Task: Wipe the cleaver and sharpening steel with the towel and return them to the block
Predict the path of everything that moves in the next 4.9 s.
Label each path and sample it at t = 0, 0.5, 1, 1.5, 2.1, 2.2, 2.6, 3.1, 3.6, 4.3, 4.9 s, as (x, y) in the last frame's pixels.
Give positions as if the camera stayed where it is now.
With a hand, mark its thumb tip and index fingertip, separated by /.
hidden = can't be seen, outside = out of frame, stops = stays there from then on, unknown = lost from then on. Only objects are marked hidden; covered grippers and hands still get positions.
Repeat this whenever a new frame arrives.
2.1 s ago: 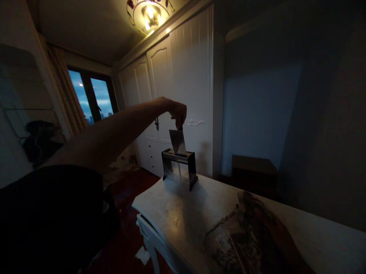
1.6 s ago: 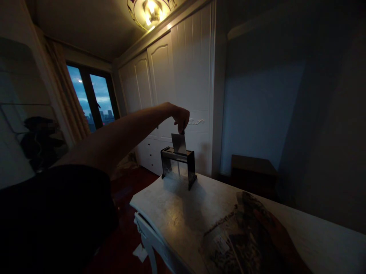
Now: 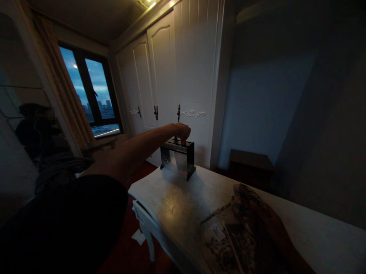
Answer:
black-handled sharpening steel: (176, 142) (176, 142) (176, 142) (176, 142) (176, 139) (176, 139) (175, 134) (168, 104) (177, 89) (231, 168) (242, 181)
brown patterned towel: (233, 231) (233, 230) (233, 234) (232, 233) (232, 231) (232, 231) (230, 231) (232, 231) (232, 233) (235, 237) (237, 239)
left hand: (182, 144)/(184, 142) (188, 137)/(189, 132) (178, 126)/(173, 128) (176, 139)/(174, 135) (176, 139)/(177, 137) (176, 139)/(177, 137) (176, 130)/(176, 129) (169, 94)/(168, 92) (178, 74)/(177, 73) (236, 145)/(226, 144) (223, 176)/(215, 177)

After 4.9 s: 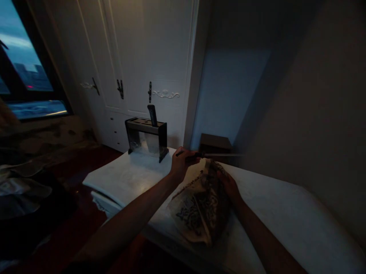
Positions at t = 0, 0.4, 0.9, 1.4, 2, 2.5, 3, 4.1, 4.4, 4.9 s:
black-handled sharpening steel: (210, 155) (217, 167) (224, 171) (225, 167) (230, 175) (228, 178) (229, 179) (231, 180) (229, 180) (228, 176)
brown patterned towel: (203, 205) (206, 204) (208, 201) (206, 199) (206, 202) (204, 203) (205, 205) (203, 205) (203, 202) (207, 199)
left hand: (194, 153)/(187, 155) (206, 168)/(199, 167) (210, 175)/(208, 172) (205, 171)/(207, 169) (205, 177)/(210, 174) (205, 178)/(208, 175) (208, 178)/(207, 179) (208, 180)/(205, 178) (203, 177)/(203, 174) (205, 176)/(203, 175)
right hand: (217, 170)/(215, 170) (225, 169)/(215, 171) (228, 175)/(225, 173) (225, 184)/(225, 169) (218, 178)/(221, 172) (218, 179)/(221, 171) (218, 180)/(219, 170) (217, 180)/(220, 171) (218, 178)/(220, 170) (222, 175)/(225, 170)

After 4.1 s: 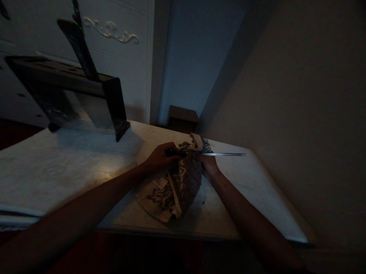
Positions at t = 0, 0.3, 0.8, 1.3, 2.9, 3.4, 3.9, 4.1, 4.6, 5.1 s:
black-handled sharpening steel: (205, 154) (203, 153) (201, 149) (201, 146) (185, 141) (186, 144) (183, 145) (185, 141) (193, 133) (210, 145)
brown patterned towel: (177, 183) (178, 180) (181, 175) (184, 172) (196, 158) (196, 159) (197, 161) (197, 162) (188, 170) (185, 180)
left hand: (182, 157)/(178, 154) (176, 154)/(176, 151) (178, 153)/(175, 151) (180, 147)/(173, 158) (163, 141)/(164, 135) (166, 143)/(165, 145) (162, 136)/(159, 145) (161, 137)/(158, 146) (175, 138)/(172, 148) (185, 153)/(179, 153)
right hand: (191, 155)/(194, 146) (193, 153)/(194, 144) (197, 150)/(199, 144) (201, 148)/(203, 144) (213, 142)/(215, 139) (214, 142)/(217, 138) (216, 141)/(218, 137) (220, 141)/(221, 140) (200, 145)/(201, 142) (194, 154)/(195, 149)

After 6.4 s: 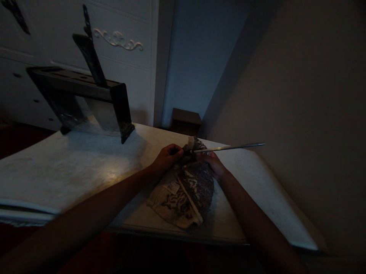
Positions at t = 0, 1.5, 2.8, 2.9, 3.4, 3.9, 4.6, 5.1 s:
black-handled sharpening steel: (215, 149) (209, 144) (211, 146) (211, 148) (209, 150) (210, 151) (212, 155) (212, 154)
brown patterned towel: (188, 188) (187, 190) (186, 191) (187, 192) (186, 197) stops
left hand: (186, 152)/(182, 153) (184, 155)/(179, 151) (183, 154)/(189, 150) (182, 156)/(188, 151) (180, 156)/(185, 150) (184, 155)/(187, 150) (178, 157)/(185, 153) (177, 159)/(180, 156)

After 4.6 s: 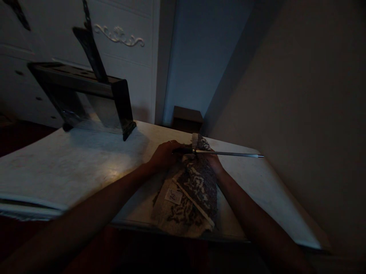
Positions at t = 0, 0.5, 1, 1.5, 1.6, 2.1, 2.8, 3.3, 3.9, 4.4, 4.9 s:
black-handled sharpening steel: (214, 153) (214, 152) (209, 144) (195, 139) (194, 137) (204, 141) (204, 142) (200, 139) (217, 131) (201, 126) (222, 143)
brown patterned towel: (189, 193) (190, 193) (189, 194) (188, 194) (188, 194) (191, 193) (193, 194) (191, 194) (194, 177) (185, 184) (188, 184)
left hand: (179, 155)/(187, 151) (178, 156)/(182, 153) (179, 155)/(180, 151) (182, 148)/(177, 146) (182, 147)/(176, 146) (186, 151)/(182, 152) (186, 152)/(182, 152) (183, 151)/(180, 148) (191, 152)/(187, 149) (187, 150)/(185, 146) (192, 163)/(196, 150)
right hand: (197, 152)/(197, 149) (197, 151)/(195, 149) (196, 152)/(195, 150) (196, 151)/(192, 149) (196, 151)/(192, 149) (198, 149)/(197, 146) (195, 151)/(195, 150) (193, 151)/(193, 151) (212, 140)/(203, 143) (193, 162)/(190, 152) (193, 152)/(193, 147)

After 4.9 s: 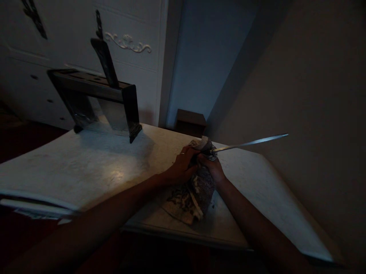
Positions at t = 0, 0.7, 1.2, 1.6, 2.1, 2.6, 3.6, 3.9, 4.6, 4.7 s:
black-handled sharpening steel: (228, 148) (222, 140) (223, 140) (221, 142) (222, 141) (216, 142) (195, 135) (152, 92) outside outside
brown patterned towel: (193, 188) (194, 187) (195, 187) (194, 187) (192, 186) (191, 185) (189, 183) (187, 181) (185, 171) (186, 171)
left hand: (196, 166)/(200, 154) (195, 156)/(195, 153) (199, 169)/(198, 160) (197, 164)/(192, 155) (194, 159)/(189, 154) (189, 156)/(190, 155) (160, 120)/(160, 124) (80, 40)/(82, 59) unknown
right hand: (198, 156)/(198, 151) (210, 145)/(209, 147) (209, 145)/(208, 147) (207, 148)/(204, 146) (197, 153)/(198, 154) (201, 149)/(199, 152) (196, 154)/(194, 154) (195, 155)/(193, 154) (194, 154)/(195, 143) (194, 154)/(194, 145)

